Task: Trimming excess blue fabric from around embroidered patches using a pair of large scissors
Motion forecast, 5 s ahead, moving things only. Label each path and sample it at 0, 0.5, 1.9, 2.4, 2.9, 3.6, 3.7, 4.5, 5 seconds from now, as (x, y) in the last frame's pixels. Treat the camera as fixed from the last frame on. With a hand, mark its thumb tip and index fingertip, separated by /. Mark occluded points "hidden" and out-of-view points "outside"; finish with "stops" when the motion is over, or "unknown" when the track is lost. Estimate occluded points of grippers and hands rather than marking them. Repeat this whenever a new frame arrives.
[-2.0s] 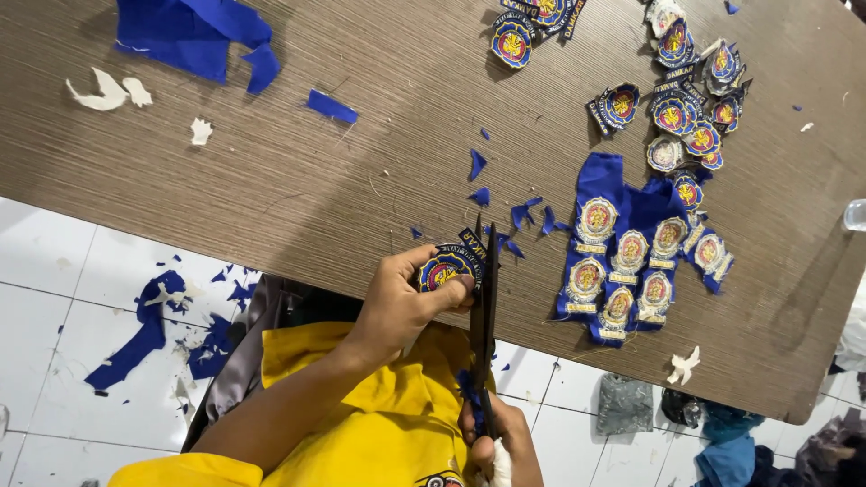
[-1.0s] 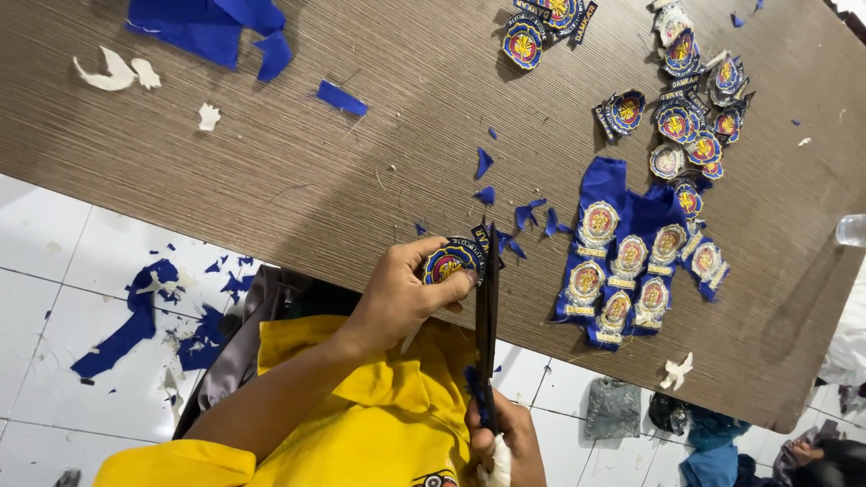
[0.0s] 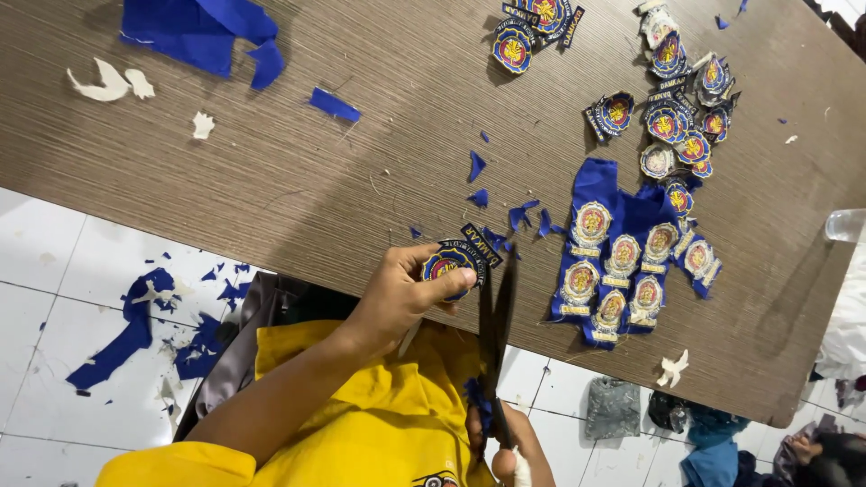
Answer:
large black scissors: (492, 354) (488, 344) (486, 346) (506, 338) (539, 335) (527, 344) (529, 346) (549, 332) (507, 354)
round embroidered DAMKAR patch: (455, 264) (452, 269) (449, 272) (462, 265) (476, 273) (465, 271) (464, 272) (457, 290) (465, 317)
left hand: (471, 274)/(472, 273) (474, 285)/(470, 280) (470, 278)/(458, 286) (462, 274)/(460, 243) (464, 273)/(461, 253) (451, 257)/(455, 221) (451, 258)/(448, 216) (458, 261)/(464, 249) (470, 305)/(455, 270)
right hand: (508, 446)/(472, 439) (508, 438)/(472, 430) (507, 443)/(474, 437) (515, 427)/(471, 407) (508, 422)/(522, 407) (509, 411)/(563, 423) (511, 408)/(566, 422) (518, 406)/(530, 405) (540, 446)/(503, 428)

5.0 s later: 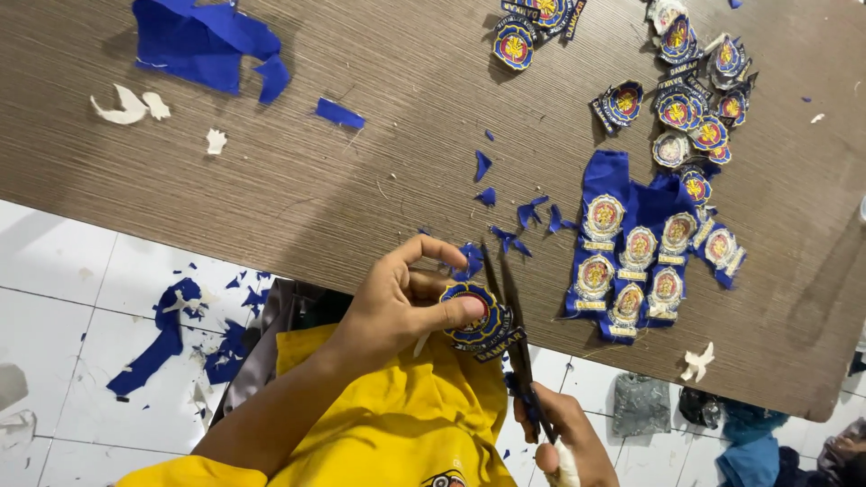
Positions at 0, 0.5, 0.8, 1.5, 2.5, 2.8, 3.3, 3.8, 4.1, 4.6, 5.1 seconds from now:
large black scissors: (520, 352) (517, 365) (514, 362) (510, 360) (509, 347) (553, 315) (648, 302) (615, 269) (617, 273) (575, 277) (545, 348)
round embroidered DAMKAR patch: (474, 317) (470, 320) (465, 320) (463, 316) (464, 314) (474, 311) (517, 334) (497, 327) (486, 325) (477, 310) (447, 281)
left hand: (478, 304)/(462, 270) (477, 306)/(455, 276) (478, 308)/(450, 275) (473, 303)/(427, 270) (471, 294)/(422, 270) (480, 298)/(486, 249) (505, 323)/(506, 318) (489, 302)/(498, 287) (445, 240)/(451, 214) (490, 314)/(491, 304) (458, 276)/(443, 297)
right hand: (554, 443)/(519, 426) (553, 444)/(509, 409) (557, 443)/(524, 397) (537, 447)/(516, 445) (533, 443)/(510, 430) (537, 421)/(515, 384) (549, 336)/(533, 342) (509, 335)/(519, 321) (492, 336)/(524, 334) (527, 332)/(509, 348) (519, 420)/(573, 429)

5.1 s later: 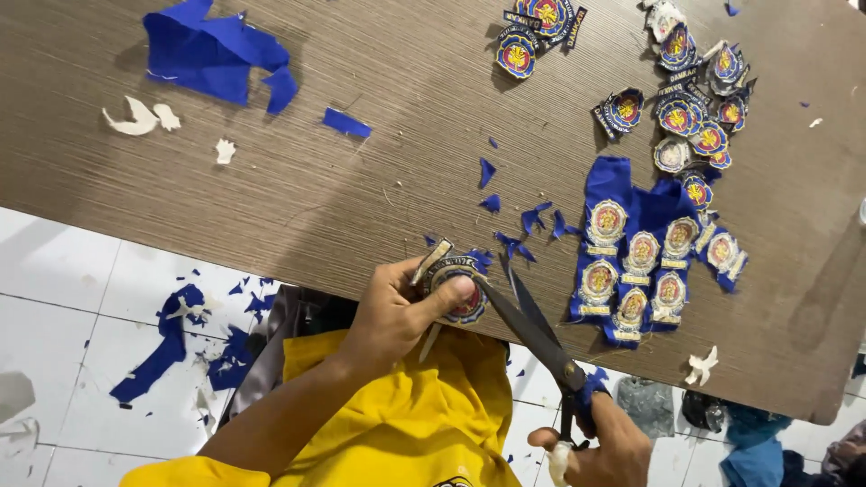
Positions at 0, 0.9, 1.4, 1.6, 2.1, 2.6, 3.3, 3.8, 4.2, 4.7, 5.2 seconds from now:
large black scissors: (552, 352) (572, 354) (616, 315) (611, 295) (591, 256) (594, 257) (587, 247) (593, 251) (620, 304) (598, 320) (589, 317)
round embroidered DAMKAR patch: (456, 287) (470, 308) (496, 300) (514, 311) (522, 316) (536, 320) (544, 343) (549, 345) (634, 150) (767, 60) (767, 60)
left hand: (467, 282)/(452, 303) (478, 296)/(458, 315) (482, 283)/(488, 255) (488, 295)/(495, 274) (447, 254)/(498, 295) (484, 303)/(482, 312) (498, 293)/(505, 284) (508, 320)/(522, 302) (526, 166)/(522, 173) (565, 180)/(532, 184) (569, 203)/(603, 135)
right hand: (528, 423)/(581, 432) (558, 407)/(604, 438) (565, 398)/(562, 392) (550, 375)/(544, 368) (505, 319)/(530, 330) (512, 321)/(536, 327) (499, 323)/(525, 328) (510, 315)/(532, 325) (563, 367)/(569, 364) (547, 371)/(547, 376) (538, 370)/(537, 371)

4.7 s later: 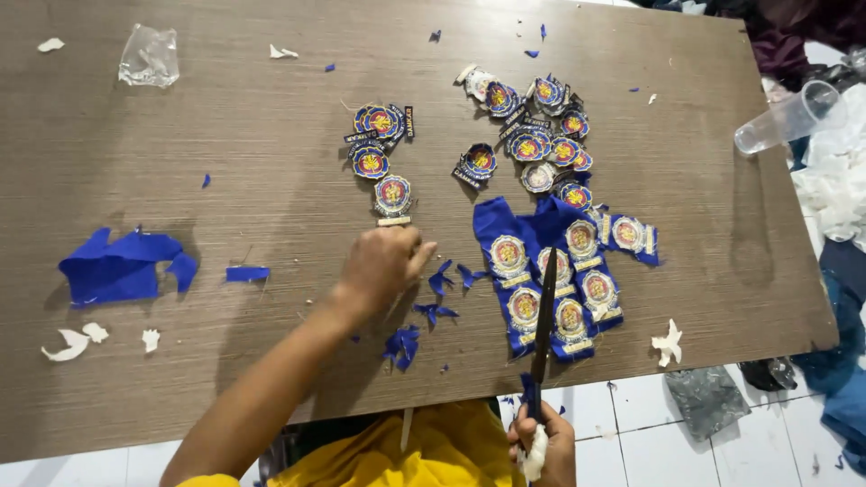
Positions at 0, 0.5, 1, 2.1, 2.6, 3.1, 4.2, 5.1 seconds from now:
large black scissors: (541, 345) (531, 346) (523, 353) (540, 367) (557, 374) stops
blue fabric strip with two patches: (513, 277) (513, 277) (513, 277) (513, 277) (497, 267) (428, 331) (436, 267) (441, 289)
jagged blue fabric scrap: (402, 346) (402, 346) (402, 346) (393, 268) hidden hidden hidden hidden
left hand: (436, 247)/(412, 261) (454, 261)/(450, 200) (270, 266)/(270, 223) (444, 348)/(457, 292) (512, 344)/(513, 282) (424, 316)/(457, 298) (436, 282)/(417, 256) (448, 291)/(447, 266)
right hand: (515, 414)/(517, 419) (506, 416)/(505, 419) (498, 420)/(504, 415) (521, 421)/(510, 431) (535, 429)/(520, 438) (520, 430)/(523, 442) (518, 429)/(521, 441) (508, 426)/(510, 433)

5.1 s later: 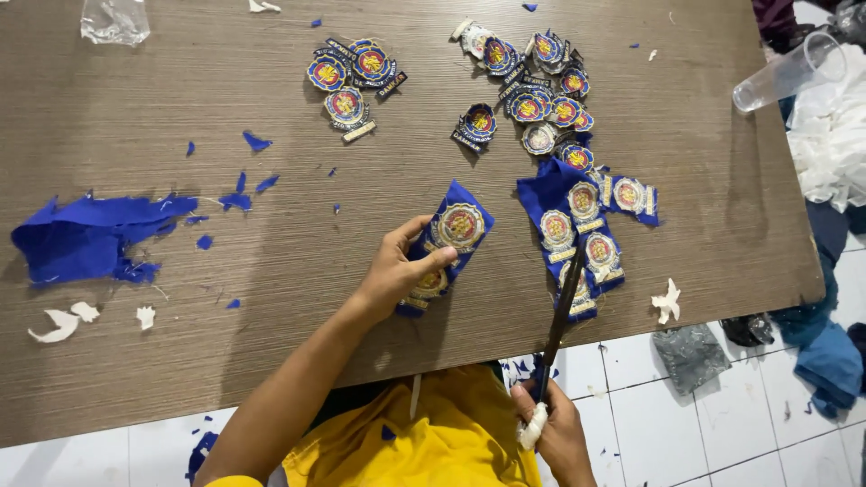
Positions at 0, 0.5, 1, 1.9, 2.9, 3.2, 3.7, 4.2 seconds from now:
large black scissors: (556, 331) (555, 331) (556, 330) (573, 268) (481, 401) (461, 397) (455, 383) (459, 382)
blue fabric strip with two patches: (444, 253) (449, 254) (446, 233) (466, 354) (382, 322) (382, 329) (381, 339) (384, 340)
left hand: (455, 252)/(452, 228) (445, 270)/(447, 213) (449, 274)/(453, 212) (473, 375)/(480, 309) (407, 305)/(398, 315) (407, 313)/(394, 319) (401, 311)/(390, 340) (403, 315)/(398, 338)
right hand: (515, 385)/(516, 392) (513, 384)/(514, 391) (515, 382)/(516, 392) (490, 365)/(520, 358) (531, 465)/outside (502, 466)/outside (492, 468)/(489, 476) (489, 462)/(492, 479)

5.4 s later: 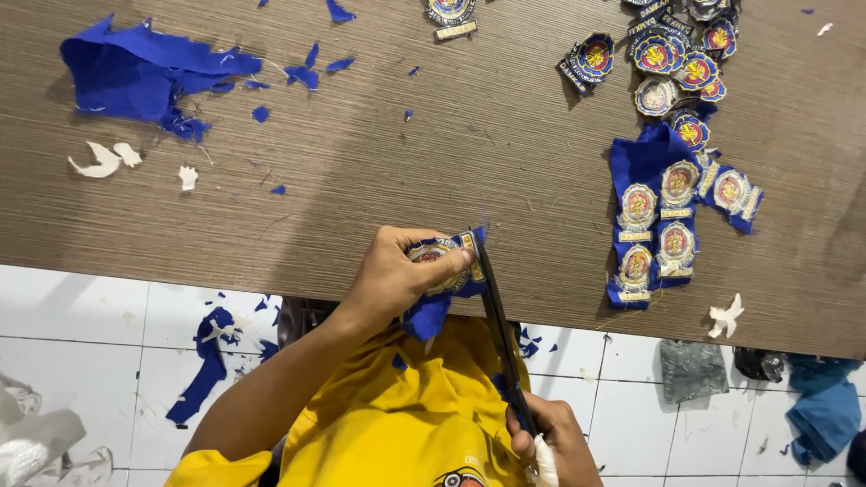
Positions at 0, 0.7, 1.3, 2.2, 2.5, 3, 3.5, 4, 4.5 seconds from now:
large black scissors: (501, 338) (498, 333) (498, 331) (498, 327) (521, 319) (521, 326) (489, 337) (462, 330) (452, 327)
blue fabric strip with two patches: (440, 276) (445, 289) (445, 289) (442, 286) (464, 276) (465, 245) (473, 180) (454, 200) (453, 218)
left hand: (470, 255)/(457, 275) (477, 279)/(474, 282) (476, 276)/(463, 290) (476, 267)/(472, 275) (469, 258)/(462, 241) (451, 226)/(453, 211) (435, 226)/(430, 209) (417, 256)/(403, 232) (399, 271)/(384, 230)
right hand: (514, 423)/(516, 436) (534, 431)/(502, 422) (518, 413)/(505, 422) (500, 403)/(509, 419) (521, 393)/(512, 409) (524, 408)/(501, 410) (513, 420)/(490, 429) (486, 401)/(477, 415) (467, 391)/(481, 408)

